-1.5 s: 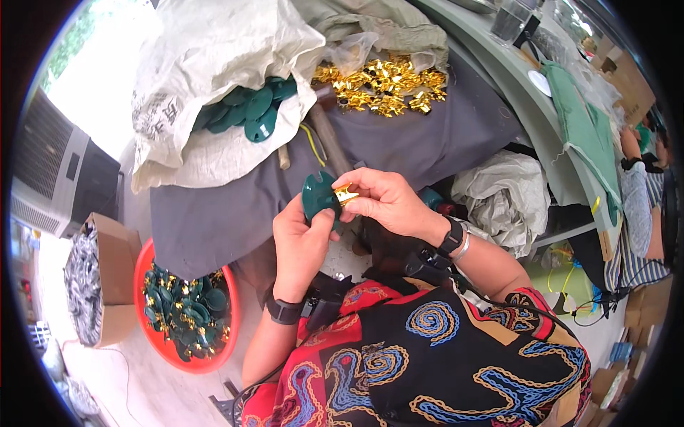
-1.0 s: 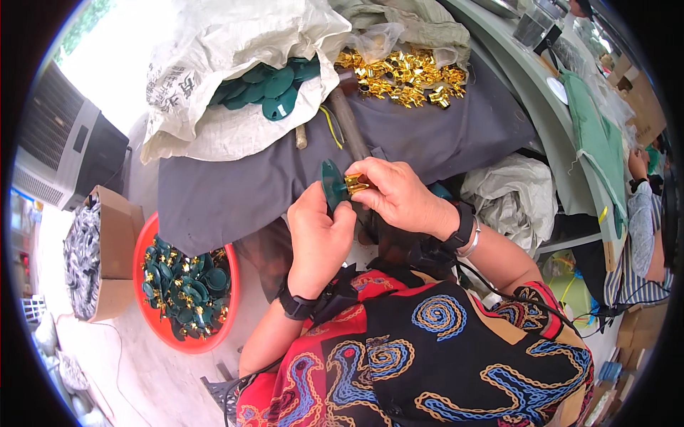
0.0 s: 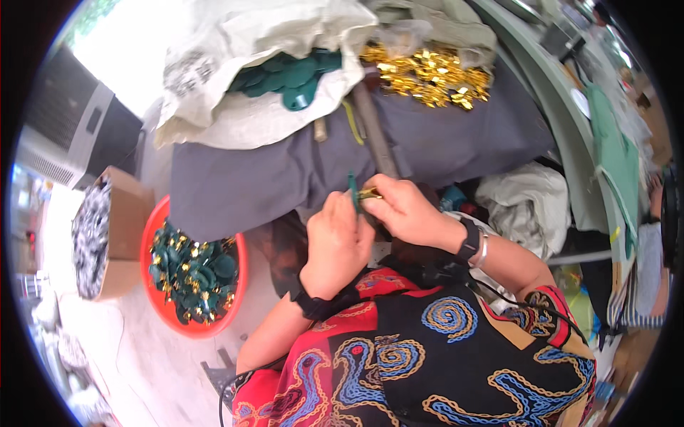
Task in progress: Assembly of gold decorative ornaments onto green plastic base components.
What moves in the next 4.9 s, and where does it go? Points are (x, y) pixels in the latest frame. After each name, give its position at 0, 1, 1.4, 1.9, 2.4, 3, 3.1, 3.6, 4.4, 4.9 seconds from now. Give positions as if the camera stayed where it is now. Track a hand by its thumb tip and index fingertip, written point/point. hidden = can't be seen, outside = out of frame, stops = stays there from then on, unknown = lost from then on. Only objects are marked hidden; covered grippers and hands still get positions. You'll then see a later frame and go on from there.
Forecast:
green plastic disc base: hidden hidden hidden hidden (286, 107) (343, 173) (344, 175) (346, 185) (323, 194) hidden
gold ornament: hidden hidden hidden (416, 124) (419, 114) (369, 180) (369, 182) (366, 191) (338, 202) hidden
left hand: (363, 217)/(362, 202) (285, 155)/(286, 156) (288, 142)/(288, 140) (314, 72)/(292, 79) (297, 106)/(297, 105) (353, 193)/(356, 185) (353, 196)/(356, 189) (355, 203)/(359, 196) (324, 207)/(323, 204) (177, 236)/(183, 233)
right hand: (368, 205)/(373, 197) (439, 109)/(442, 92) (428, 110)/(431, 99) (414, 131)/(421, 120) (419, 122)/(422, 108) (374, 189)/(363, 170) (373, 192)/(362, 173) (370, 196)/(364, 180) (354, 191)/(350, 187) (410, 125)/(402, 110)

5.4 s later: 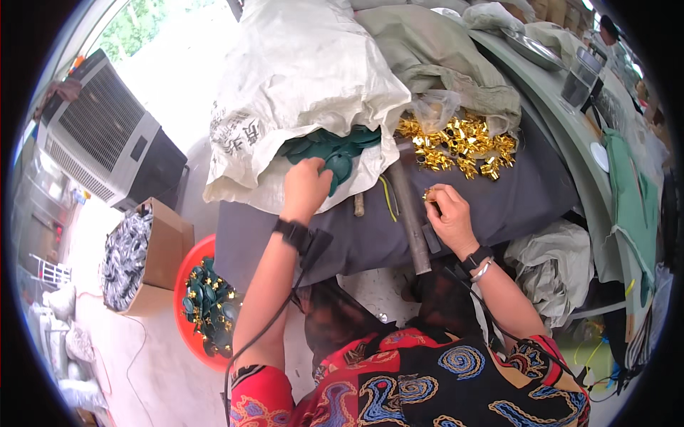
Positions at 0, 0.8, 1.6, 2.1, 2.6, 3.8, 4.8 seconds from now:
gold ornament: (429, 196) (408, 221) (387, 271) (358, 274) hidden hidden hidden
green plastic disc base: hidden (339, 230) (372, 258) (332, 264) hidden hidden hidden
left hand: (328, 173)/(321, 166) (346, 238)/(343, 232) (380, 275)/(376, 264) (332, 283)/(333, 266) (196, 297)/(196, 299) (343, 227)/(342, 222) (336, 224)/(337, 218)
right hand: (430, 203)/(433, 196) (407, 225)/(406, 206) (392, 269)/(387, 254) (380, 267)/(381, 260) (482, 176)/(486, 169) (474, 118)/(481, 116) (514, 155)/(513, 145)

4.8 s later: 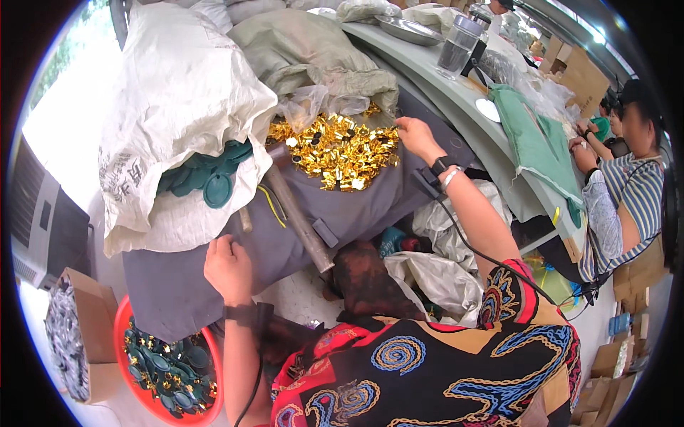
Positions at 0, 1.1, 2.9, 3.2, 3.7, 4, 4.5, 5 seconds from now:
gold ornament: hidden (333, 219) hidden (214, 283) hidden hidden hidden hidden
green plastic disc base: hidden hidden (285, 274) (204, 285) hidden hidden hidden hidden
left hand: (232, 245)/(231, 240) (231, 189)/(215, 188) (296, 301)/(289, 285) (213, 298)/(213, 289) (136, 339)/(136, 337) (150, 321)/(139, 318) (188, 220)/(188, 207) (229, 154)/(230, 141)
right hand: (399, 132)/(396, 122) (336, 227)/(327, 213) (295, 281)/(295, 284) (301, 249)/(300, 237) (369, 181)/(366, 171) (356, 183)/(353, 170) (353, 183)/(359, 174) (335, 194)/(340, 189)

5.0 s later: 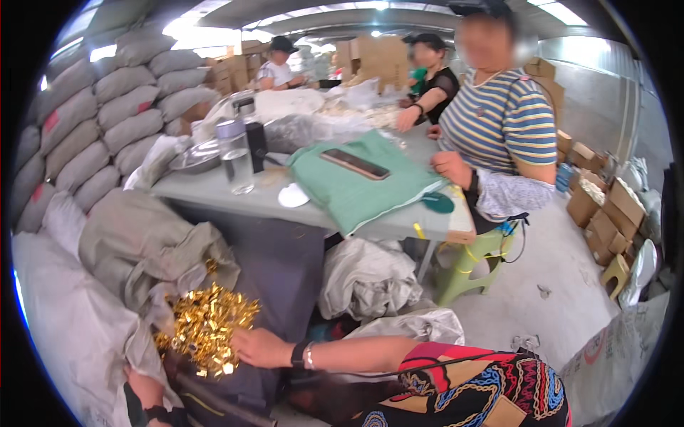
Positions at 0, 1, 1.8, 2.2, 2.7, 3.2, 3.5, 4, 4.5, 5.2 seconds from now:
green plastic disc base: hidden hidden hidden hidden hidden outside outside (246, 422) (251, 423) (271, 418)
gold ornament: hidden hidden hidden hidden hidden hidden (240, 332) (258, 405) (265, 415) (276, 406)
left hand: (150, 362)/(144, 351) (143, 341)/(137, 339) (157, 383)/(144, 368) (143, 375)/(138, 368) outside outside outside (247, 425)/(245, 414) outside/(258, 418) (283, 414)/(275, 414)
right hand: (242, 353)/(243, 347) (246, 346)/(246, 338) (247, 346)/(242, 336) (248, 346)/(243, 336) (248, 345)/(243, 335) (249, 332)/(235, 322) (240, 334)/(239, 329) (262, 408)/(247, 402) (271, 418)/(255, 413) (275, 412)/(273, 404)

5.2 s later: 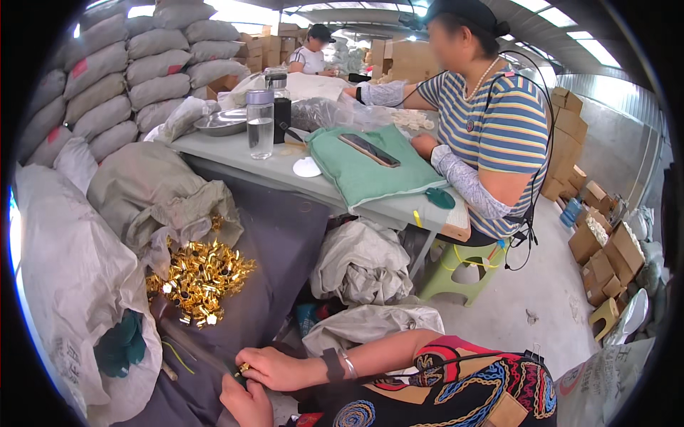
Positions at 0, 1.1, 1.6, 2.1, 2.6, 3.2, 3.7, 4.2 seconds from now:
green plastic disc base: (239, 379) (232, 390) outside hidden hidden hidden hidden hidden
gold ornament: (246, 368) (237, 380) outside hidden hidden hidden hidden hidden
gold ornament: hidden hidden hidden hidden hidden hidden (195, 316) (212, 337)
left hand: (251, 376)/(244, 376) (242, 388)/(235, 386) outside unknown
right hand: (244, 374)/(244, 366) (237, 381)/(237, 377) (224, 307)/(222, 307) (221, 309)/(220, 310) (222, 324)/(220, 321) (226, 317)/(226, 314) (214, 325)/(209, 322) (213, 342)/(207, 331)

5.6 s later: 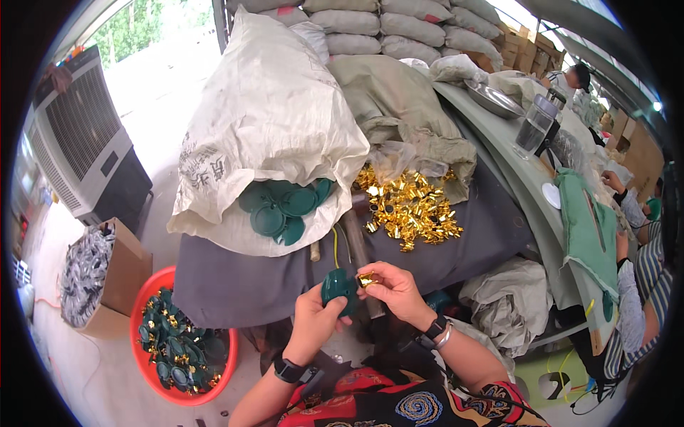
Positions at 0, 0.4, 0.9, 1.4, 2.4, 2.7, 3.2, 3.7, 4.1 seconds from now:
gold ornament: (367, 280) (388, 248) (385, 262) (366, 299) hidden hidden hidden hidden hidden
green plastic disc base: (339, 290) (340, 276) (350, 283) (349, 298) hidden hidden hidden hidden hidden
gold ornament: (372, 226) (372, 226) (372, 226) (372, 226) (379, 250) (383, 252) (369, 254) (370, 251) (374, 286)
green plastic disc base: hidden hidden hidden hidden hidden hidden hidden (269, 248) (346, 287)
left hand: (342, 297)/(346, 287) (345, 281)/(347, 272) (354, 290)/(358, 284) (356, 309)/(360, 304) (165, 336)/(156, 330) (234, 279)/(229, 266) (280, 238)/(268, 225) (273, 253)/(271, 244) (350, 301)/(352, 286)
right hand: (368, 285)/(361, 269) (393, 241)/(389, 228) (385, 271)/(378, 257) (366, 307)/(360, 291) (388, 258)/(382, 242) (384, 259)/(383, 246) (372, 265)/(371, 257) (369, 261)/(369, 253) (372, 294)/(368, 275)

